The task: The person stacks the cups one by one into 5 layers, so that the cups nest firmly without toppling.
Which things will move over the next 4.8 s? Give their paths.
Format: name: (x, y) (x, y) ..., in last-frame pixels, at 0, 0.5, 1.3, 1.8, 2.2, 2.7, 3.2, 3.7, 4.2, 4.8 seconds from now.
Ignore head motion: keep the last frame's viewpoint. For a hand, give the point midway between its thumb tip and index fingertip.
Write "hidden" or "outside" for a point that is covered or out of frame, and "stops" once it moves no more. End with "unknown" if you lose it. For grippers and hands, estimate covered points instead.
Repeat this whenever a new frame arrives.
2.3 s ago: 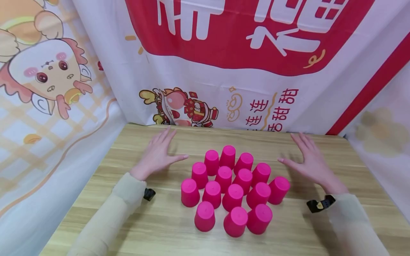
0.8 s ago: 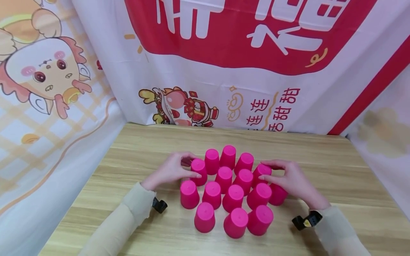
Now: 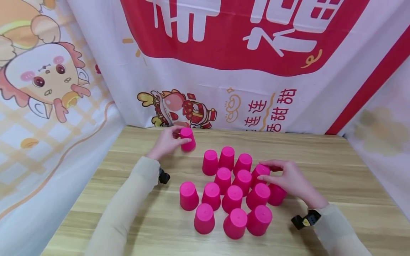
pink plastic cup: (260, 174) (260, 175) (268, 142) (242, 130) (223, 127) (208, 132) (201, 139) stops
left hand: (185, 133) (184, 134) (177, 134) (178, 157) (182, 176) (185, 192) (185, 193) (185, 192) (185, 192) (186, 185)
right hand: (255, 170) (256, 171) (268, 137) (241, 126) (223, 123) (206, 126) (199, 132) (196, 134) (197, 132) (212, 128)

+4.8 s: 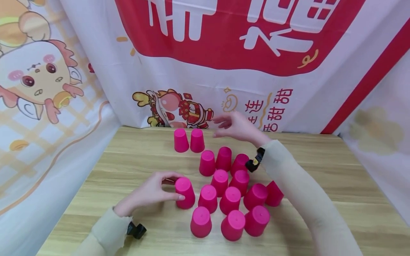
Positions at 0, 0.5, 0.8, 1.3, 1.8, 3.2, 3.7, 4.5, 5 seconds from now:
pink plastic cup: (184, 193) (182, 173) (184, 158) (201, 129) (211, 122) (213, 141) stops
pink plastic cup: (274, 194) (274, 194) (274, 194) (279, 193) (279, 193) (277, 193) (272, 172) (247, 148) (238, 144)
left hand: (183, 186) (179, 168) (180, 151) (196, 123) (205, 118) (209, 126) (203, 145) (206, 155) (206, 156)
right hand: (209, 128) (241, 146) (262, 163) (271, 186) (273, 187) (273, 188) (271, 166) (245, 144) (234, 139)

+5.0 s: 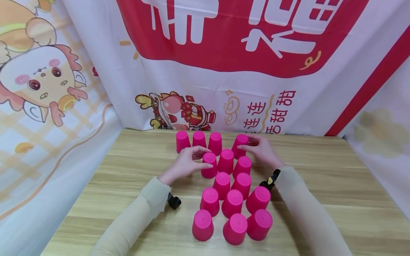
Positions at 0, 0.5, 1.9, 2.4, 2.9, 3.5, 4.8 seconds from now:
pink plastic cup: (240, 146) (232, 144) stops
pink plastic cup: (243, 166) (243, 166) (243, 165) (249, 156) (248, 148) (247, 146) (247, 142)
right hand: (236, 141) (230, 141) (240, 163) (246, 151) (244, 144) (245, 141) (227, 157)

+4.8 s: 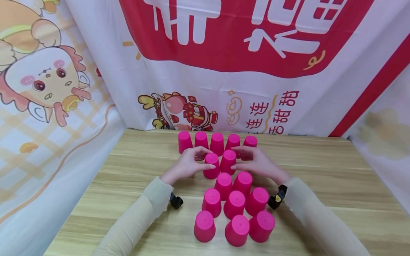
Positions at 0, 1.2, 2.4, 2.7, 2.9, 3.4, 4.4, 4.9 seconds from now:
pink plastic cup: (211, 166) (200, 141) (190, 126) stops
pink plastic cup: (228, 161) (230, 164) (230, 164) (230, 164) (231, 163) (246, 145) (246, 128) (244, 129)
left hand: (211, 160) (198, 136) (189, 121) (189, 120) (187, 119) (190, 130) (211, 183) (212, 189)
right hand: (229, 158) (226, 159) (226, 159) (226, 159) (227, 157) (244, 140) (243, 121) (240, 122)

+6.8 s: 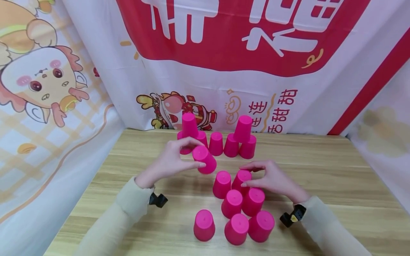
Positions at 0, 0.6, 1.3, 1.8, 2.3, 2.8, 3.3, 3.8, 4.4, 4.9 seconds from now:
pink plastic cup: (204, 159) (203, 118) (209, 122) (208, 125) stops
pink plastic cup: (242, 181) (242, 181) (242, 181) (242, 181) (243, 181) (243, 177) (244, 152) (237, 133) (234, 118) (227, 122)
left hand: (201, 155) (200, 113) (205, 115) (206, 119) (205, 119) (215, 135) (219, 164) (224, 180) stops
right hand: (238, 175) (238, 175) (238, 175) (238, 175) (238, 175) (242, 169) (245, 144) (240, 127) (234, 109) (223, 115)

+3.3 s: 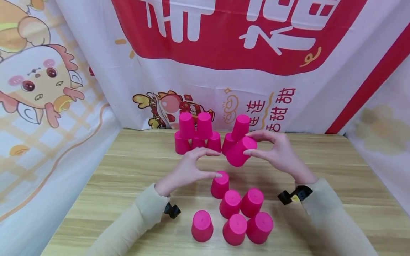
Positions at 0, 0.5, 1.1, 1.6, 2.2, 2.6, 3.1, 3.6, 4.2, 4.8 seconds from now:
pink plastic cup: (242, 151) (235, 133) (232, 118) (224, 121) (222, 126) stops
pink plastic cup: (220, 184) (221, 186) (220, 186) (219, 186) (219, 186) (219, 186) (217, 183) (210, 170) (199, 144) (193, 109)
left hand: (217, 164) (222, 180) (221, 180) (219, 180) (220, 181) (220, 182) (217, 177) (209, 163) (198, 135) (192, 101)
right hand: (243, 143) (238, 126) (232, 109) (221, 114) (217, 119) (218, 119) (230, 112) (236, 144) (242, 173) (247, 192)

